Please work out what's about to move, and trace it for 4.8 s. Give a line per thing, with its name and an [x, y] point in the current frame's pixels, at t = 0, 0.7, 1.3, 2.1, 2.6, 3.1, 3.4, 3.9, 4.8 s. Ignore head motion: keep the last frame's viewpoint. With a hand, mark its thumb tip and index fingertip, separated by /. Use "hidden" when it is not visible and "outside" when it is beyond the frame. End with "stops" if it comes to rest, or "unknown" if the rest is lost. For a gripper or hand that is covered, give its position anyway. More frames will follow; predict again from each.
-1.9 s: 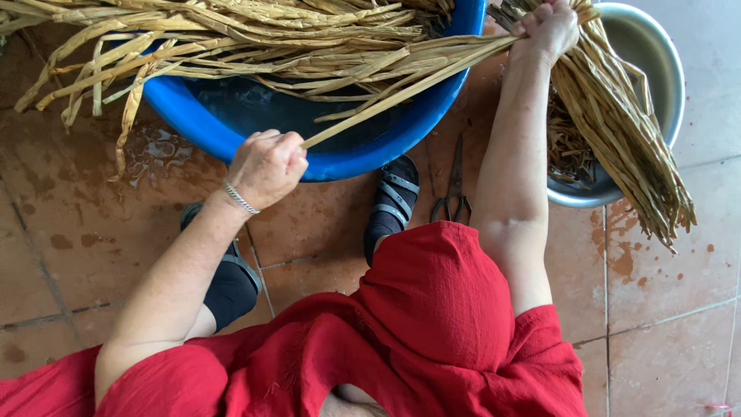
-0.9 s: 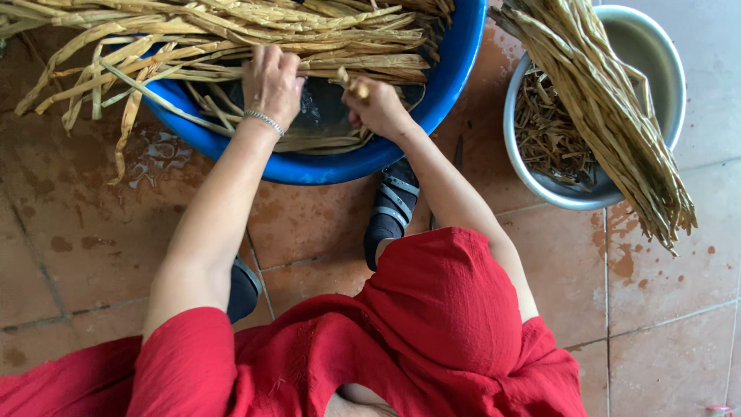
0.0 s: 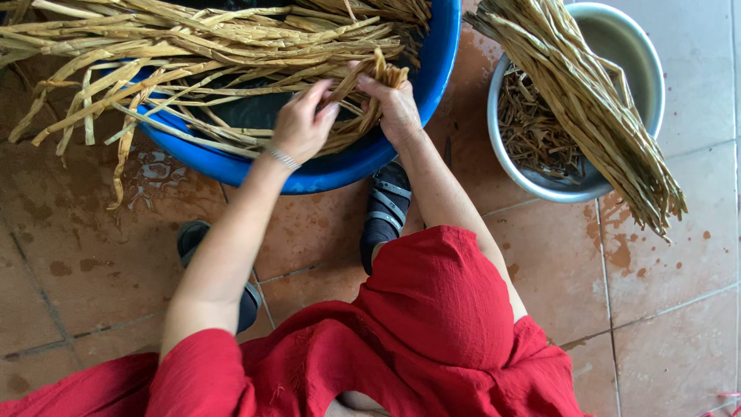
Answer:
bunch of dried water hyacinth stalks: [342, 133] [329, 127] [391, 80] [436, 59] [351, 131] [337, 153] [338, 150] [330, 158] [298, 142]
left hand: [332, 105]/[327, 85] [409, 89]/[396, 84] [383, 122]/[374, 125] [284, 149]/[278, 154] [320, 117]/[327, 93] [337, 97]/[345, 91] [346, 80]/[347, 86] [326, 111]/[318, 119] [379, 88]/[377, 85]
right hand: [361, 76]/[357, 68] [439, 36]/[427, 42] [534, 2]/[518, 0] outside [391, 70]/[387, 72] [390, 86]/[391, 88] [394, 79]/[388, 79] [386, 92]/[378, 107] [388, 73]/[378, 72]

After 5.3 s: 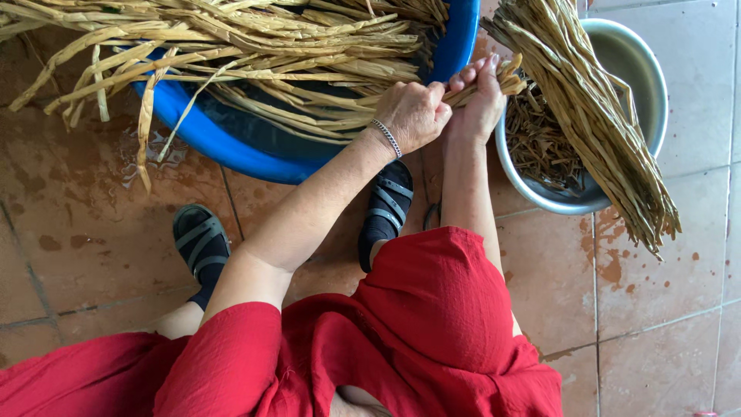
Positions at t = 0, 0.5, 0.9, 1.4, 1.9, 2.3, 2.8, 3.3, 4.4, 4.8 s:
bunch of dried water hyacinth stalks: [359, 114] [407, 88] [427, 80] [381, 123] [339, 155] [326, 157] [343, 153] [359, 141] [398, 110] [399, 105]
left hand: [443, 100]/[434, 102] [390, 124]/[383, 129] [352, 133]/[346, 133] [263, 142]/[267, 138] [329, 92]/[328, 93] [318, 108]/[314, 107] [326, 159]/[325, 154] [365, 102]/[364, 94] [342, 135]/[338, 137] [280, 138]/[277, 140]
right hand: [497, 58]/[480, 67] [547, 41]/[526, 50] [576, 33]/[557, 40] [513, 55]/[499, 73] [406, 112]/[399, 121] [385, 93]/[373, 94] [382, 88]/[367, 84] [374, 93]/[372, 84] [509, 51]/[492, 60] [539, 58]/[517, 65]

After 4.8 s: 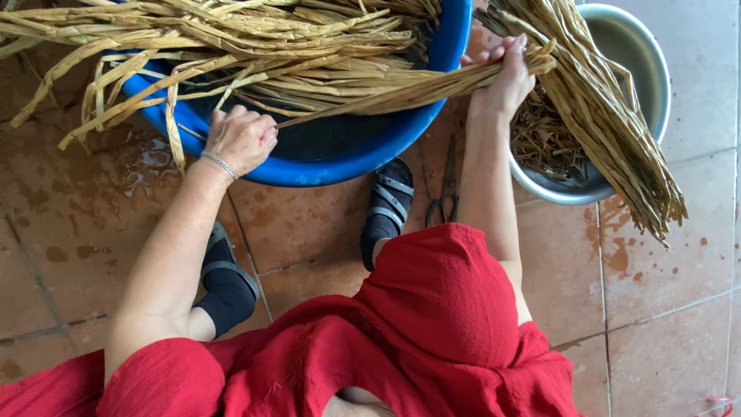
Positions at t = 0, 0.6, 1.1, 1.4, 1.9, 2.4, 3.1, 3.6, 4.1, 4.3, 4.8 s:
bunch of dried water hyacinth stalks: [388, 93] [295, 151] [304, 155] [303, 159] [304, 155] [291, 134] [339, 109] [362, 102] [415, 85] [425, 81] [340, 143]
left hand: [270, 132]/[268, 135] [310, 137]/[307, 140] [342, 93]/[337, 93] [301, 135]/[308, 142] [343, 92]/[341, 89] [360, 98]/[359, 97] [428, 87]/[416, 86] [401, 113]/[393, 123] [329, 136]/[322, 138] [305, 135]/[298, 138] [292, 110]/[294, 113]
right hand: [528, 35]/[506, 44] [338, 153]/[340, 148] [332, 156]/[330, 147] [347, 152]/[345, 152] [339, 147]/[335, 143] [375, 84]/[371, 78] [463, 50]/[453, 52] [521, 37]/[510, 39] [565, 21]/[553, 24] [591, 13]/[577, 12] [434, 109]/[430, 110]

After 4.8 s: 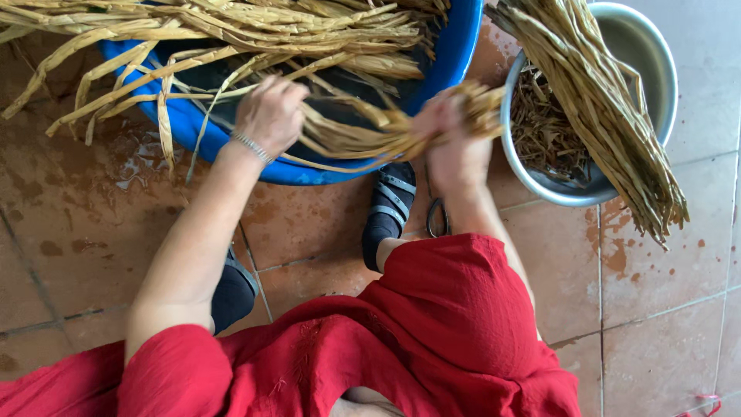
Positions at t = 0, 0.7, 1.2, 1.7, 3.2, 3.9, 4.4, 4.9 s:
bunch of dried water hyacinth stalks: [353, 137] [338, 167] [322, 163] [336, 162] [415, 86] [414, 86] [391, 33] [307, 60]
left hand: [301, 102]/[302, 104] [365, 79]/[364, 80] [330, 32]/[328, 35] [345, 107]/[345, 104] [366, 114]/[361, 117] [345, 133]/[335, 59] [335, 85]/[329, 65] [220, 91]/[206, 47]
right hand: [452, 103]/[447, 104] [413, 141]/[415, 133] [403, 143]/[400, 134] [404, 136]/[399, 129] [563, 21]/[553, 36] outside unknown

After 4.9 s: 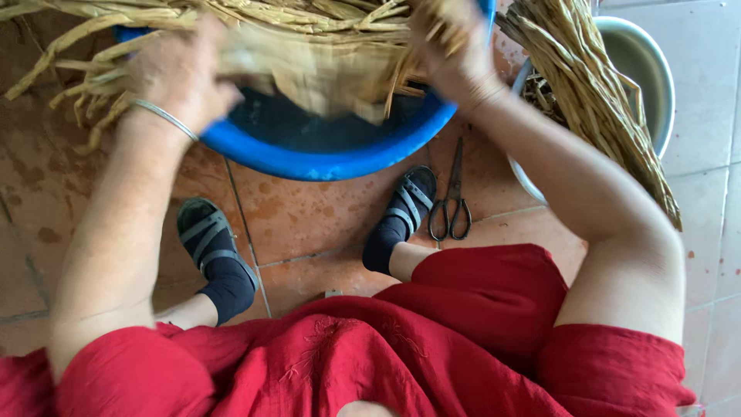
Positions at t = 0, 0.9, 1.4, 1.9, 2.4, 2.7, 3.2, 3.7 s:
bunch of dried water hyacinth stalks: [318, 64] [371, 113] [329, 33] [335, 8] outside outside outside outside
left hand: [228, 90]/[217, 45] [270, 110]/[272, 92] outside outside outside [397, 3]/outside [322, 10]/outside [299, 21]/outside
right hand: [396, 54]/[401, 44] [374, 69]/[373, 43] outside outside [256, 50]/[256, 12] [253, 18]/outside [310, 28]/outside [340, 35]/[349, 12]

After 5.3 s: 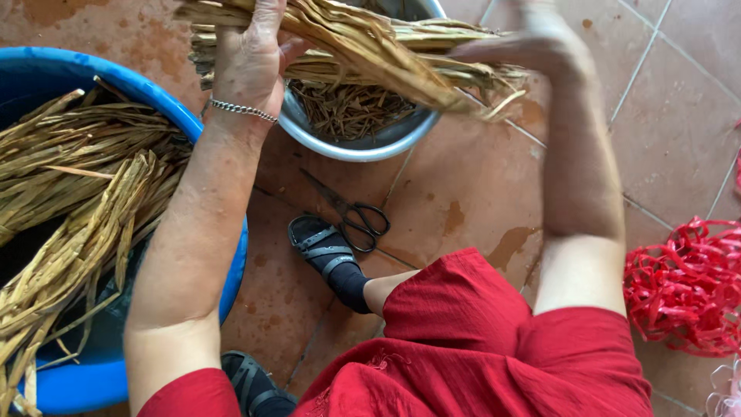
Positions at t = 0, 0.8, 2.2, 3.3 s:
bunch of dried water hyacinth stalks: [353, 44] [331, 19] [269, 86] [269, 86]
left hand: outside [204, 29]/[216, 34] [180, 249]/[162, 230] [178, 202]/[184, 197]
right hand: [469, 65]/outside [430, 20]/[427, 14] [171, 215]/[173, 211] [169, 197]/[158, 202]

